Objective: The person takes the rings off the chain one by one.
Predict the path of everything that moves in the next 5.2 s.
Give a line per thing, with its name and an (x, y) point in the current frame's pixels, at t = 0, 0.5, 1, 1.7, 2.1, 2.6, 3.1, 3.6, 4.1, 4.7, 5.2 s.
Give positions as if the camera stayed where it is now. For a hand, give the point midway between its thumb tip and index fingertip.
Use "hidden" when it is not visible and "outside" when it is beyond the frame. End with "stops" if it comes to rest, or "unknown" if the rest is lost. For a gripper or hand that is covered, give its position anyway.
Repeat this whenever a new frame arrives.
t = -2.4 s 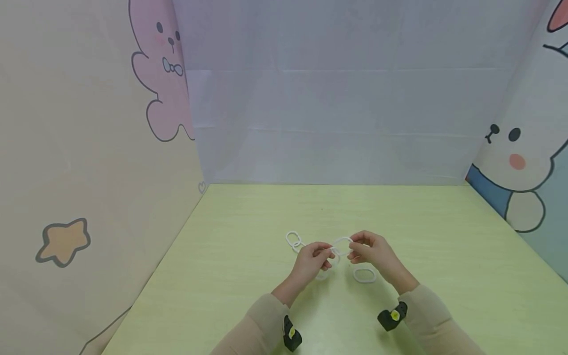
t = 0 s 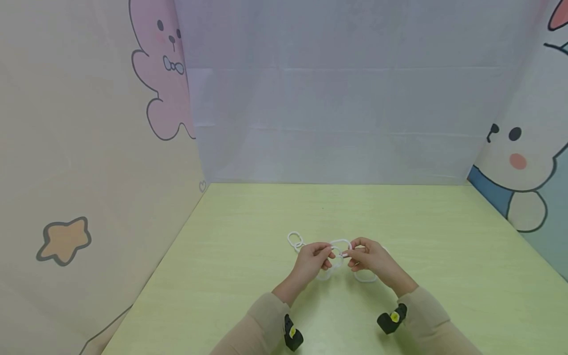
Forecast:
white oval plastic ring: (340, 248) (340, 248) (340, 248) (345, 243) (349, 241) (355, 241) (358, 241) (360, 245) (361, 249) (361, 253) (362, 255)
right hand: (346, 251) (347, 251) (348, 251) (352, 248) (356, 245) (361, 245) (364, 246) (367, 249) (367, 252) (368, 256) (369, 259)

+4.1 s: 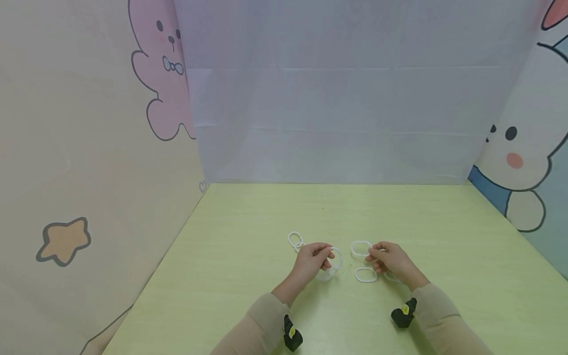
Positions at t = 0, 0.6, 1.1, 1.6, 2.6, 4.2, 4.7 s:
right hand: (367, 252) (368, 256) (369, 258) (369, 258) (373, 253) (366, 232) (358, 230)

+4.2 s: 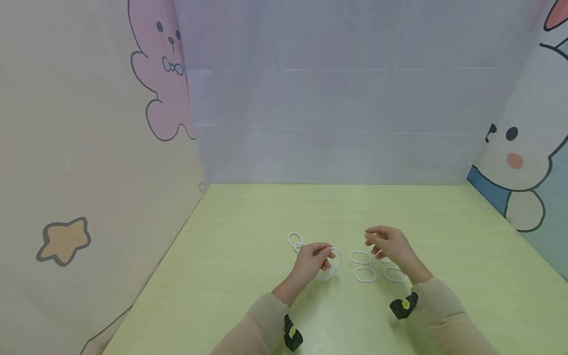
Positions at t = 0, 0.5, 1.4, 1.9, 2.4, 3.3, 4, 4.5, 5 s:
right hand: (364, 233) (356, 231) (344, 236) (339, 242) (338, 246) (335, 254) (336, 250) stops

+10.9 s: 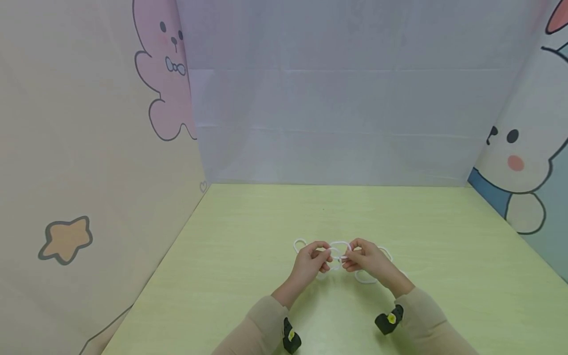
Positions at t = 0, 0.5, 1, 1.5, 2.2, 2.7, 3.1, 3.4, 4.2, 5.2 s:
white oval plastic ring: (339, 249) (338, 249) (341, 245) (342, 245) (353, 242) (366, 237) (372, 236) (375, 236) (383, 237) (397, 242)
right hand: (346, 253) (345, 253) (345, 253) (347, 253) (357, 249) (370, 242) (376, 240) (379, 240) (387, 240) (401, 246)

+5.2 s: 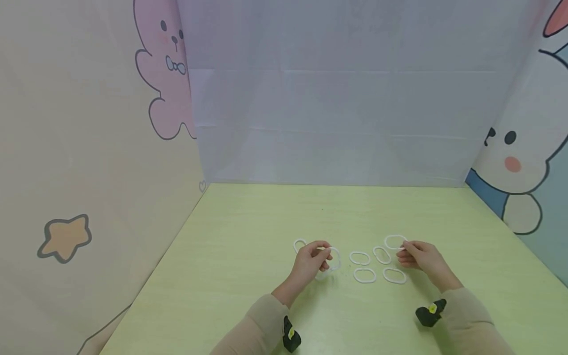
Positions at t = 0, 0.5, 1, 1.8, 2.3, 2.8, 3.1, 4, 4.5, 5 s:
white oval plastic ring: (396, 242) (401, 249) (403, 254) (401, 260) stops
right hand: (400, 246) (405, 254) (410, 262) (410, 268) (411, 265) (411, 257) (410, 253) (396, 236) (388, 233) (381, 230)

